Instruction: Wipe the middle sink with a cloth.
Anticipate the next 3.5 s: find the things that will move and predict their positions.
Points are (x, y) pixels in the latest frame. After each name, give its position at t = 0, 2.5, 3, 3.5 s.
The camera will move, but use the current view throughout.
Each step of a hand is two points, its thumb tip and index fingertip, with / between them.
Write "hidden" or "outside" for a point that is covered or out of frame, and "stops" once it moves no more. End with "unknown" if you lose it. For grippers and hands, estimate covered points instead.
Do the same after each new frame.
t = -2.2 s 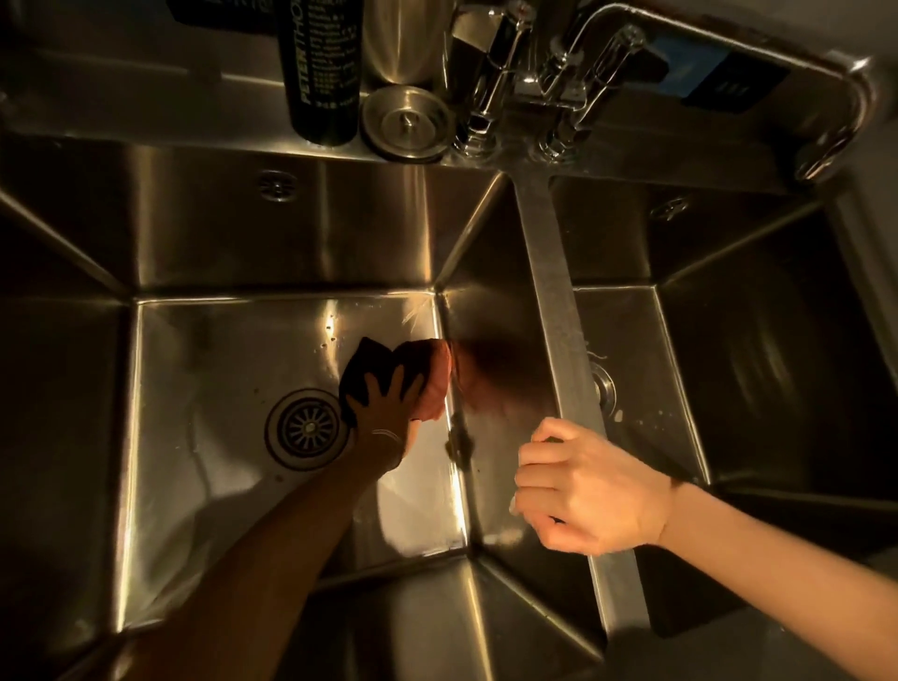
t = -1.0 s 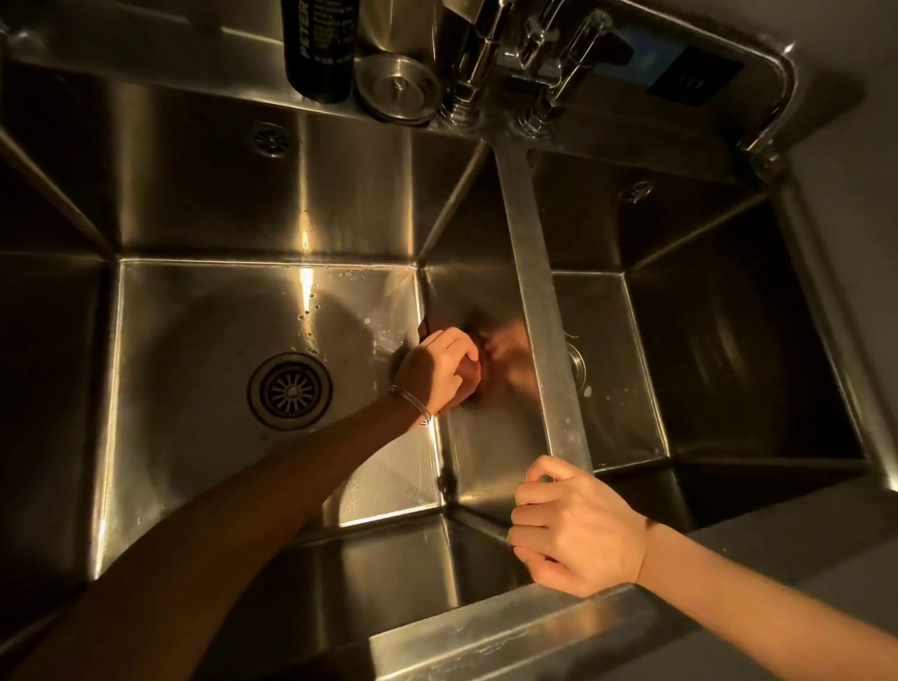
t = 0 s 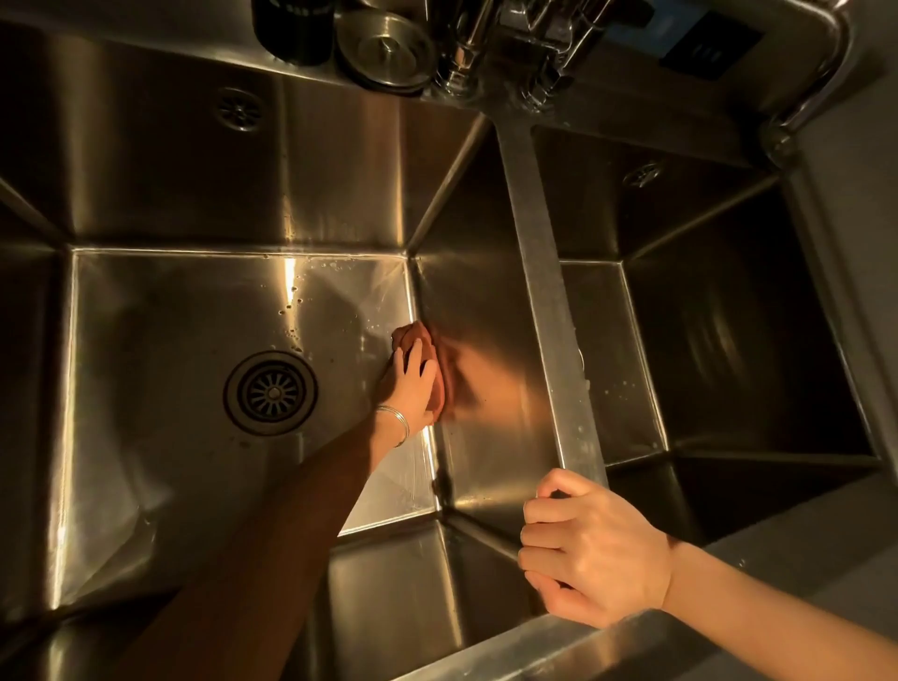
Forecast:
dark red cloth: (421, 368) hidden hidden (416, 295)

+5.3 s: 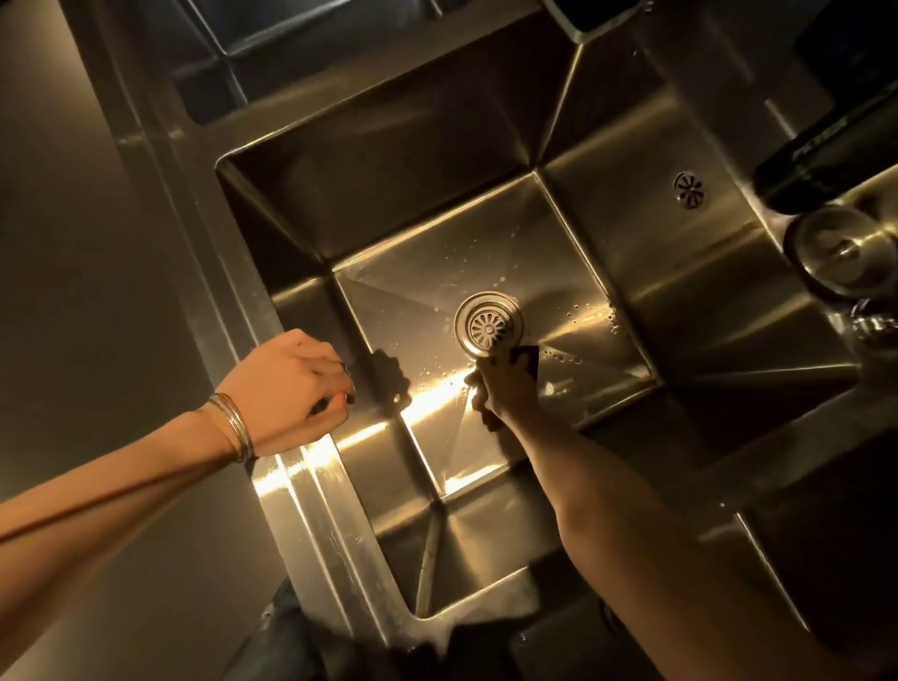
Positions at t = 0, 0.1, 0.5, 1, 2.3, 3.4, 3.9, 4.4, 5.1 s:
dark red cloth: hidden (534, 365) (587, 367) (572, 320) (486, 306) (515, 248) (427, 253) (434, 252) (395, 277)
left hand: (349, 390)/(342, 407) (346, 390)/(340, 406) (344, 386)/(338, 405) (346, 386)/(339, 408) (350, 391)/(335, 396) (316, 287)/(317, 302) (312, 284)/(303, 303) (314, 275)/(316, 298) (313, 349)/(302, 358)

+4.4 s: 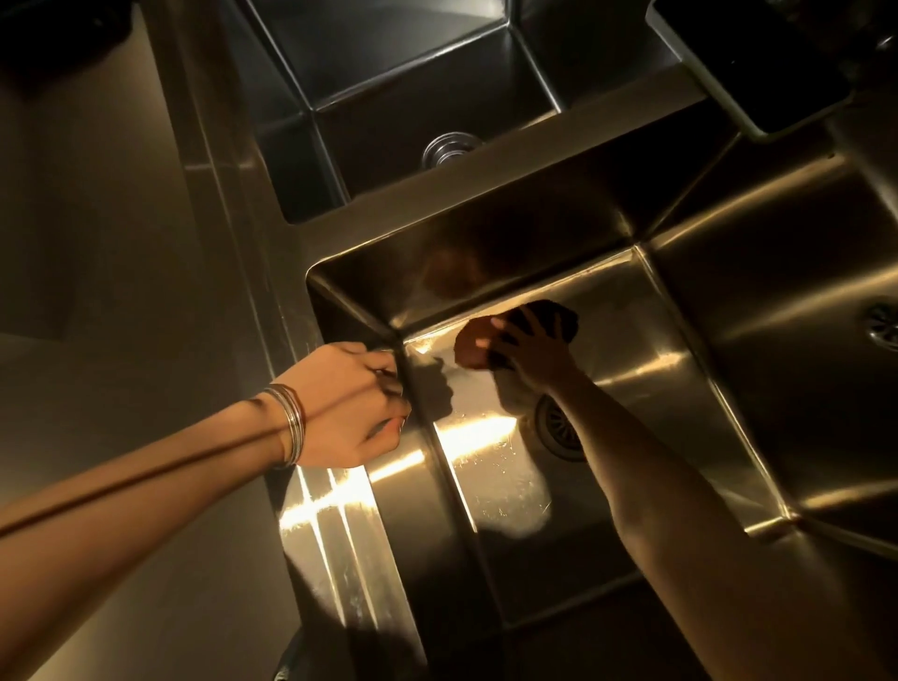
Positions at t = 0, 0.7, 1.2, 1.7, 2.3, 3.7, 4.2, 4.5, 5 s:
dark red cloth: (515, 334) (471, 358) (483, 396) (528, 501) (570, 554) (584, 539) (618, 353) (679, 430) (643, 354)
left hand: (407, 418)/(399, 423) (399, 505)/(383, 507) (398, 498)/(378, 503) (396, 495)/(377, 501) (464, 462)/(462, 442) (536, 261)/(522, 262) (531, 261)/(516, 260) (530, 257)/(512, 256) (530, 257)/(510, 249)
right hand: (500, 351)/(483, 331) (458, 388)/(434, 366) (464, 433)/(451, 415) (523, 499)/(518, 472) (567, 574)/(565, 538) (569, 504)/(616, 549) (585, 342)/(619, 335) (641, 417)/(691, 414) (619, 363)/(639, 336)

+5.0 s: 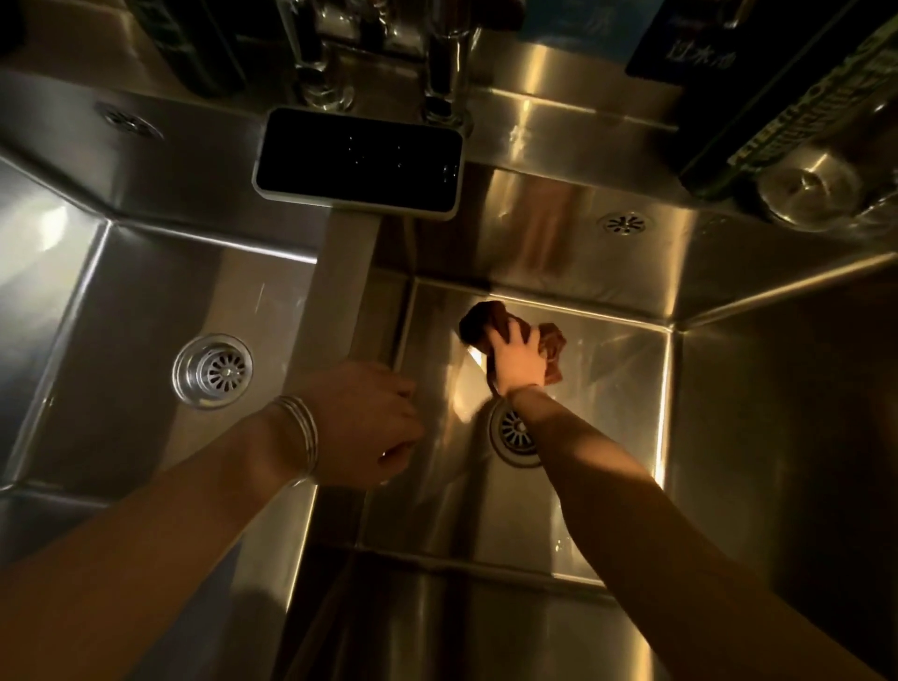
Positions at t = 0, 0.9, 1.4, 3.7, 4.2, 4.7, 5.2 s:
dark red cloth: (508, 341) (454, 369) (474, 380) hidden (602, 453) (557, 524) (478, 511)
right hand: (504, 365)/(491, 332) (453, 394)/(434, 363) (494, 389)/(473, 367) unknown

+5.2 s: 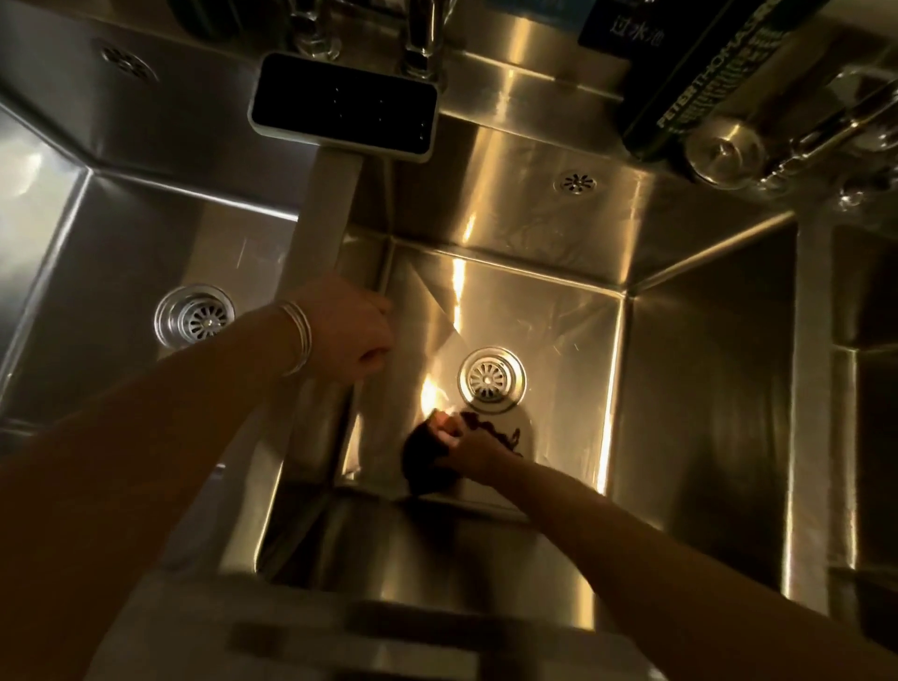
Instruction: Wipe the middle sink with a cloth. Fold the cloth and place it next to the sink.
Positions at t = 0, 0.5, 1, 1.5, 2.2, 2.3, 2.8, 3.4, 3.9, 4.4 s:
dark red cloth: (446, 452) (507, 459) (124, 661) outside outside outside outside outside outside outside
left hand: (392, 352)/(372, 347) (389, 404)/(408, 371) outside/(7, 535) outside outside outside outside outside outside outside
right hand: (439, 456)/(433, 432) (524, 479)/(495, 431) outside/(38, 650) outside outside outside outside outside outside outside

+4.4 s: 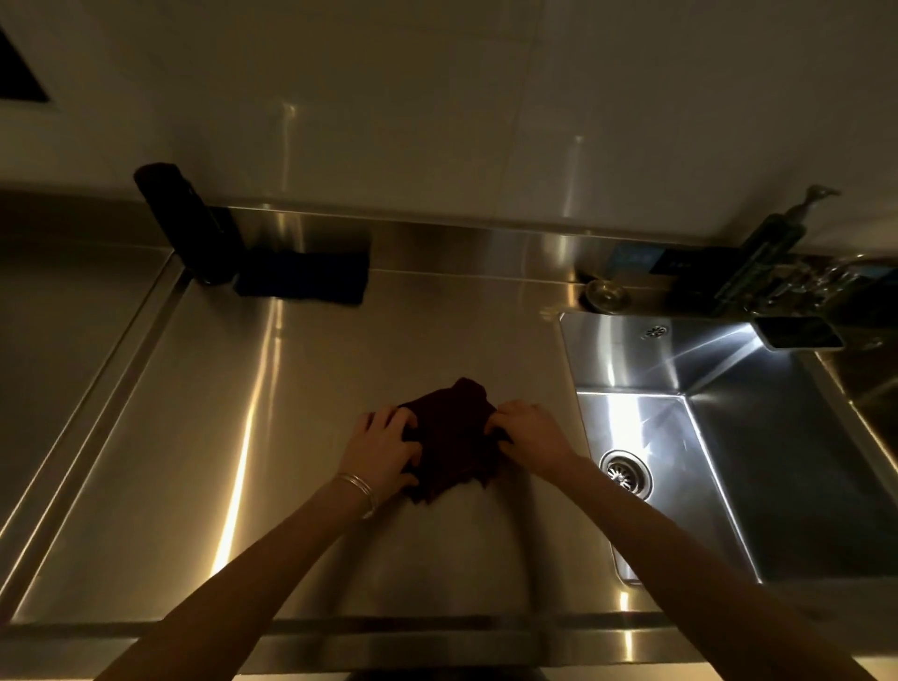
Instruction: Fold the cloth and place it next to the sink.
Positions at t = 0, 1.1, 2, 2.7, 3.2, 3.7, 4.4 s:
dark red cloth: (449, 438) (443, 412) (442, 446) (440, 442) (441, 411) stops
left hand: (417, 474)/(419, 449) (395, 394)/(392, 381) (402, 450)/(409, 432) (413, 389)/(416, 384) (402, 316)/(402, 315) (409, 331)/(409, 313) (405, 364)/(410, 355)
right hand: (500, 434)/(481, 419) (481, 389)/(480, 364) (502, 449)/(494, 434) (514, 403)/(506, 399) (465, 354)/(465, 344) (498, 320)/(499, 317) (484, 381)/(478, 369)

